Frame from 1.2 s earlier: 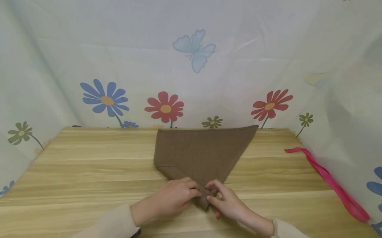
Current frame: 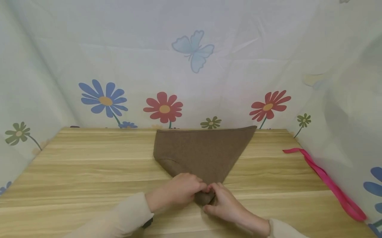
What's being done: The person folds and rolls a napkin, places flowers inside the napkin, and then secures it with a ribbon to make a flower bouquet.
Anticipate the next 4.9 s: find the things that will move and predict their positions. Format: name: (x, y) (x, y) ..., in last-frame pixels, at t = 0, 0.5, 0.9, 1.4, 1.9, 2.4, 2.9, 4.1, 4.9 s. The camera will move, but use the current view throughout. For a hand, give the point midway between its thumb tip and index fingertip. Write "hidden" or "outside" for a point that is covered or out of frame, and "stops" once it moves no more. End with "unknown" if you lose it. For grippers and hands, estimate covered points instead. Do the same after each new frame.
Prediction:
brown cloth napkin: (201, 158) (200, 162) (200, 161) (200, 161) (202, 161) (202, 160) (198, 165) stops
left hand: (195, 190) (197, 192) (199, 187) (198, 192) (198, 189) (199, 186) (200, 196) (201, 197) (200, 194)
right hand: (201, 197) (203, 194) (207, 191) (207, 192) (207, 193) (207, 190) (208, 194) (210, 197) (210, 201)

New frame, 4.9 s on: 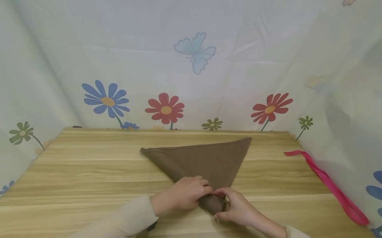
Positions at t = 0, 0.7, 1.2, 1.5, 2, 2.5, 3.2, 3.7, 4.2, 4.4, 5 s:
left hand: (200, 195) (200, 187) (201, 187) (199, 194) (200, 188) (205, 186) (204, 190) (204, 189) (204, 187) (206, 184) (208, 186)
right hand: (210, 202) (213, 202) (211, 202) (211, 198) (213, 192) (215, 192) (216, 192) (215, 193) (215, 195) (216, 191) (220, 182)

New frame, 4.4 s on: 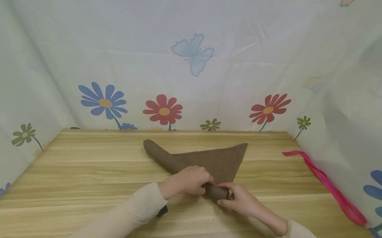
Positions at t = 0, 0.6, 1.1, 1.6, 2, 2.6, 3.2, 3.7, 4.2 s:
brown cloth napkin: (197, 164) (198, 167) (198, 166) (199, 165) (199, 164) (189, 180) (187, 178) stops
right hand: (213, 192) (218, 183) (217, 186) (218, 190) (218, 189) (212, 194) (212, 187) (213, 193) (213, 190)

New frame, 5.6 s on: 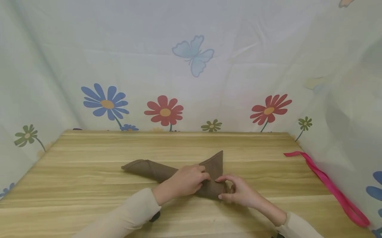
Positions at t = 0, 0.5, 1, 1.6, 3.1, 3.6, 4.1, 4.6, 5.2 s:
brown cloth napkin: (179, 177) (178, 176) (178, 175) (176, 176) (176, 173) (178, 171) (179, 169) (180, 167) (181, 166)
left hand: (201, 180) (201, 183) (197, 186) (202, 179) (196, 184) (198, 178) (201, 173) stops
right hand: (213, 187) (213, 188) (212, 186) (213, 181) (211, 187) (212, 182) (215, 175) (215, 170) (214, 177)

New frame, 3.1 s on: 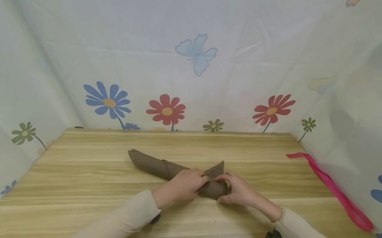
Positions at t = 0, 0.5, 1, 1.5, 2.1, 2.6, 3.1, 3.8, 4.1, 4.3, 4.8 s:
brown cloth napkin: (178, 173) (180, 171) (181, 168) (182, 166) (183, 166) stops
left hand: (198, 184) (200, 178) (203, 173) (203, 174) (202, 172) (203, 172) (204, 165) (205, 167) (205, 168) (204, 168) (193, 165)
right hand: (213, 187) (214, 182) (217, 175) (217, 171) (216, 177) (215, 175) (218, 169) (215, 168) (215, 168) (215, 167) (214, 171)

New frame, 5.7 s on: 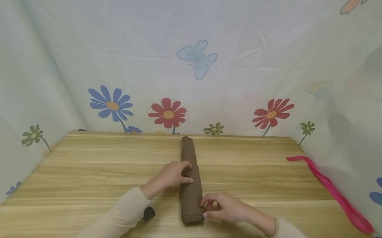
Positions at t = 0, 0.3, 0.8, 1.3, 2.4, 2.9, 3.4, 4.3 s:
brown cloth napkin: (191, 182) (189, 189) (189, 189) (192, 190) stops
pink ribbon: (332, 189) (332, 189) (332, 189) (332, 189) (332, 189) hidden hidden (281, 171)
left hand: (189, 174) (188, 180) (187, 182) (188, 184) stops
right hand: (198, 208) (194, 217) (195, 217) (200, 218) (293, 154) unknown

